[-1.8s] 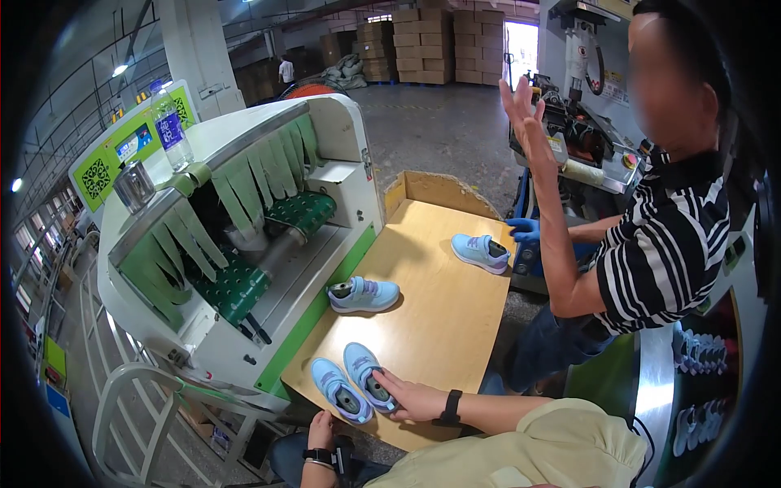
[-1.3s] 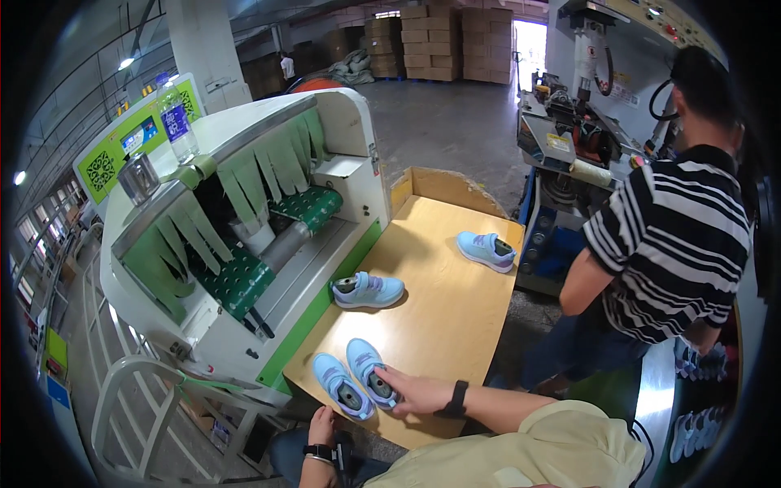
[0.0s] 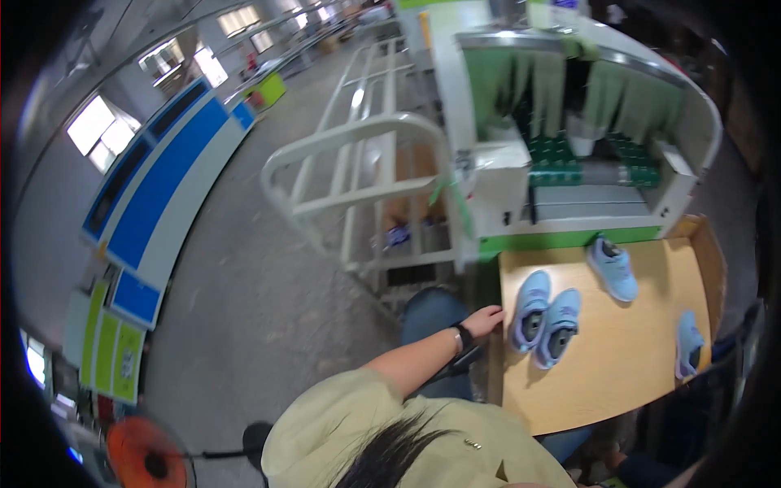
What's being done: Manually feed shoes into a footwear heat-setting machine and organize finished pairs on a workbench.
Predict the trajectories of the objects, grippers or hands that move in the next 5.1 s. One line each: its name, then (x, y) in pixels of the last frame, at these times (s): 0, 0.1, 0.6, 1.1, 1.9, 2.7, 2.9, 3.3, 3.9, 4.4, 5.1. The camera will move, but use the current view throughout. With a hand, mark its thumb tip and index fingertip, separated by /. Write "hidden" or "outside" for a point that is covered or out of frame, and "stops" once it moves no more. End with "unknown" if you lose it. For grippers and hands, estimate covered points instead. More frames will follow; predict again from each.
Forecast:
light blue sneaker: (558, 328) (558, 328) (558, 328) (558, 328) (558, 328) (552, 325) (557, 320) (563, 322) (553, 140) (546, 127) (546, 127)
light blue sneaker: (689, 344) (689, 344) (689, 344) (689, 344) (689, 344) (689, 344) (689, 344) (689, 344) (689, 344) (689, 344) (569, 307)
light blue sneaker: hidden hidden hidden hidden (683, 322) (635, 300) (625, 339) (629, 330) (625, 144) (614, 130) (614, 130)
left hand: (506, 312)/(509, 318) (503, 313)/(502, 321) (498, 316)/(498, 322) (499, 312)/(499, 320) (490, 313)/(492, 313) (551, 363)/(562, 324) (557, 349)/(553, 306) (562, 331)/(567, 295) (558, 158)/(532, 124) (520, 334)/(507, 291) (523, 325)/(517, 287)
right hand: (660, 400)/(662, 375) (654, 376)/(652, 357) (673, 368)/(672, 355) (669, 375)/(669, 366) unknown

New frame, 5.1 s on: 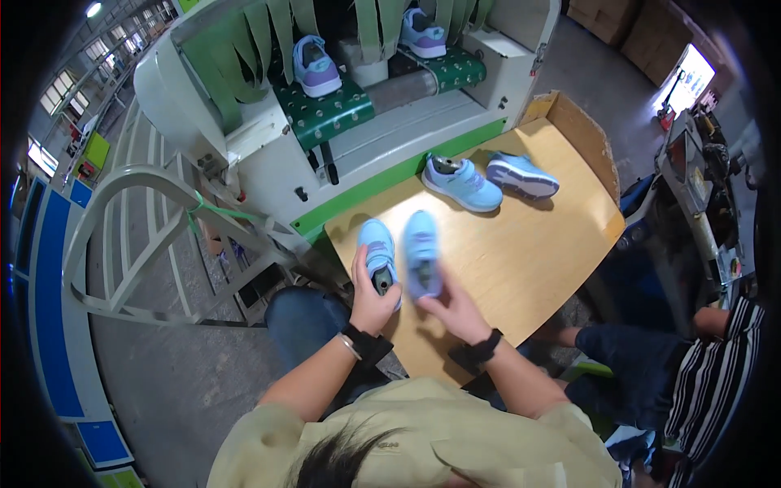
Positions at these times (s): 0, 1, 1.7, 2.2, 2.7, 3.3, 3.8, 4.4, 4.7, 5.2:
light blue sneaker: (378, 257) (361, 263) (361, 263) (362, 262) (367, 258) (363, 254) (362, 263) (359, 271) stops
light blue sneaker: (461, 183) (449, 243) (431, 33) (431, 33) (431, 33) (431, 33) (431, 33) hidden hidden hidden
light blue sneaker: (422, 256) (397, 236) (307, 71) (307, 71) (307, 71) (307, 71) (307, 71) (307, 71) hidden hidden
light blue sneaker: (522, 176) (522, 176) (522, 176) (505, 242) (402, 266) (401, 256) (401, 266) (401, 249) stops
light blue sneaker: hidden hidden hidden (676, 305) (676, 305) (676, 305) (450, 173) (460, 245) (449, 253) (443, 252)
left hand: (391, 285)/(364, 249) (413, 255)/(386, 220) (346, 166)/(310, 125) (364, 265)/(344, 241) (376, 279)/(356, 248) (379, 274)/(352, 246) (383, 280)/(351, 253) (443, 286)/(417, 245) (432, 284)/(399, 247) (415, 266)/(388, 228)
right hand: (432, 298)/(443, 264) (447, 257)/(474, 226) (477, 100)/(496, 88) (497, 231)/(499, 227) (388, 290)/(415, 251) (396, 272)/(410, 241) (424, 185)/(435, 182) (463, 281)/(485, 242) (447, 290)/(471, 255) (438, 289)/(466, 251)

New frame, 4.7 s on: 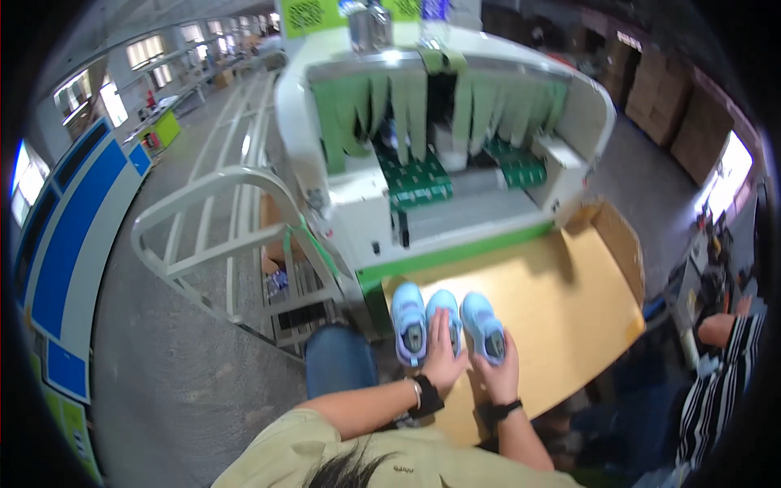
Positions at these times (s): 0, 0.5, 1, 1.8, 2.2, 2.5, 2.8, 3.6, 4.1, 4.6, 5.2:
light blue sneaker: (409, 323) (409, 323) (409, 323) (414, 313) (417, 312) (414, 315) (412, 314) (409, 313) (415, 303) stops
light blue sneaker: (444, 320) (449, 315) (412, 157) (419, 146) (419, 146) (419, 146) (419, 146) (419, 146) hidden hidden hidden
light blue sneaker: (483, 327) (480, 324) (472, 325) (500, 140) (500, 140) (500, 140) (500, 140) (500, 140) hidden hidden hidden
light blue sneaker: hidden (569, 296) (569, 296) (569, 296) (568, 303) (540, 333) (456, 337) (448, 322) (449, 311) (462, 304) (458, 303)
light blue sneaker: hidden hidden hidden hidden hidden hidden hidden (585, 268) (585, 268) (585, 268) (567, 287)
left hand: (464, 350)/(444, 311) (455, 330)/(440, 292) (425, 164)/(403, 128) (419, 335)/(420, 310) (418, 331)/(419, 307) (421, 330)/(409, 296) (422, 345)/(401, 300) (414, 342)/(395, 300) (441, 334)/(427, 295) (450, 345)/(437, 305) (448, 343)/(438, 305)
right hand: (475, 358)/(503, 332) (468, 355)/(500, 327) (459, 357)/(492, 332) (510, 203)/(524, 181) (577, 325)/(579, 317) (545, 320)/(539, 322) (441, 349)/(460, 317) (426, 351)/(459, 320) (445, 335)/(451, 319) (535, 259)/(552, 247) (557, 283)/(571, 272)

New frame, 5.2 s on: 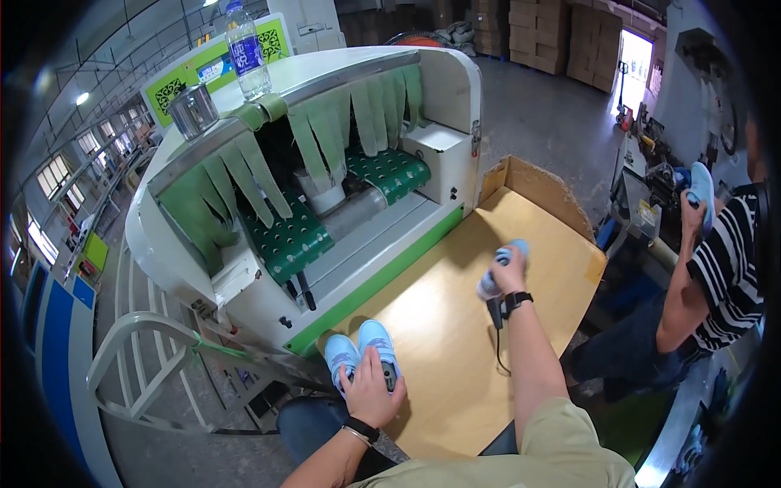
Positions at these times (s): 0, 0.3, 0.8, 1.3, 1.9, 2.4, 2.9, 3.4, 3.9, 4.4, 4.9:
light blue sneaker: (378, 353) (382, 354) (380, 337) (275, 227) (261, 222) (261, 222) (261, 222) (261, 222) (261, 222) hidden hidden
light blue sneaker: (503, 268) (418, 347) (427, 358) (425, 359) (359, 161) (349, 159) (349, 159) (349, 159) (349, 159) hidden hidden
light blue sneaker: hidden hidden hidden (614, 214) (614, 214) (423, 292) (370, 366) (375, 361) (377, 359) stops
left hand: (401, 380)/(372, 351) (403, 381)/(376, 351) (376, 334)/(354, 307) (305, 232)/(266, 220) (376, 393)/(338, 367) (369, 389)/(335, 365) stops
right hand: (491, 267)/(502, 250) (425, 365)/(420, 335) (424, 390)/(444, 348) (429, 385)/(453, 346) (370, 185)/(385, 149) (444, 298)/(465, 267) (379, 386)/(396, 357) (388, 389)/(400, 352) stops

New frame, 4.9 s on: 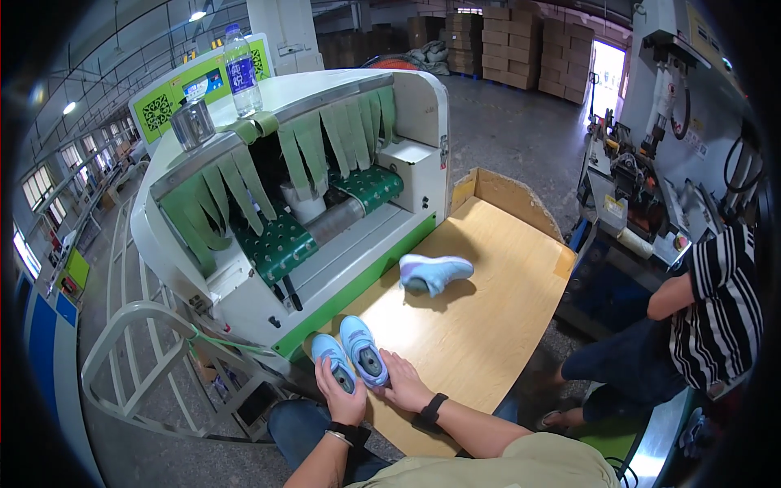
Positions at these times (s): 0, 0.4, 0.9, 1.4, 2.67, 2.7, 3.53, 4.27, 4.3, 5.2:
light blue sneaker: (333, 364) (332, 367) (333, 364) (337, 371) (337, 371) (337, 371) (341, 357) (333, 362) (334, 363) (270, 237)
light blue sneaker: (364, 351) (363, 354) (366, 352) (366, 350) (276, 239) (266, 228) stops
light blue sneaker: (434, 273) (434, 273) (428, 290) (432, 324) (398, 333) (403, 332) (342, 175) stops
light blue sneaker: hidden hidden hidden hidden (473, 234) (473, 234) (477, 224) (405, 334) (402, 340) (400, 351)
left hand: (357, 383)/(327, 360) (358, 385)/(328, 363) (362, 379)/(333, 358) (384, 375)/(341, 345) (301, 256)/(263, 235) (312, 278)/(275, 254) (361, 385)/(342, 362) (364, 381)/(322, 359) (364, 382)/(323, 360) (298, 236)/(250, 229)
right hand: (375, 388)/(383, 351) (378, 392)/(382, 354) (412, 294)/(417, 278) (443, 329)/(467, 308) (408, 354)/(421, 323) (411, 348)/(423, 319) (464, 237)/(478, 228) (420, 347)/(426, 311) (415, 358)/(422, 320) (405, 382)/(421, 340)

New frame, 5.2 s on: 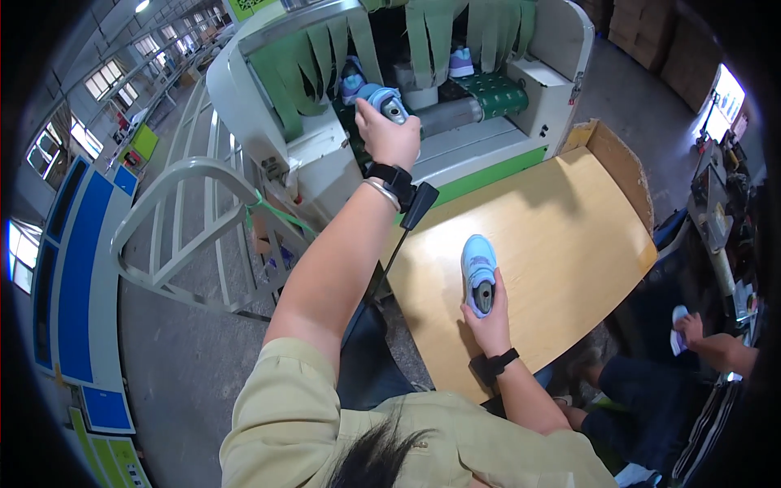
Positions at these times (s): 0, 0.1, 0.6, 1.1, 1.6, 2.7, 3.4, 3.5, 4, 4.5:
light blue sneaker: (383, 107) (386, 107) (388, 92) (388, 92) (388, 92) (388, 92) hidden hidden hidden hidden
light blue sneaker: (478, 274) (480, 276) (486, 272) (489, 70) (463, 64) (463, 64) hidden hidden hidden hidden
light blue sneaker: (680, 329) (680, 329) (680, 329) (680, 329) (541, 215) (449, 273) (446, 271) (445, 272) (446, 282) (446, 282)
light blue sneaker: hidden hidden hidden hidden hidden (587, 178) (587, 178) (587, 178) (590, 177) (577, 201)
left hand: (409, 118)/(355, 100) (412, 109)/(354, 98) (433, 235)/(403, 200) (436, 290)/(413, 254) (431, 284)/(407, 249) unknown
right hand: (467, 308)/(500, 270) (467, 309)/(501, 272) (479, 298)/(509, 264) (481, 89)/(502, 64) (523, 207)/(547, 198) (448, 285)/(450, 254) (448, 285)/(451, 255) (446, 281)/(450, 255) (549, 182)/(564, 164) (578, 189)/(596, 189)

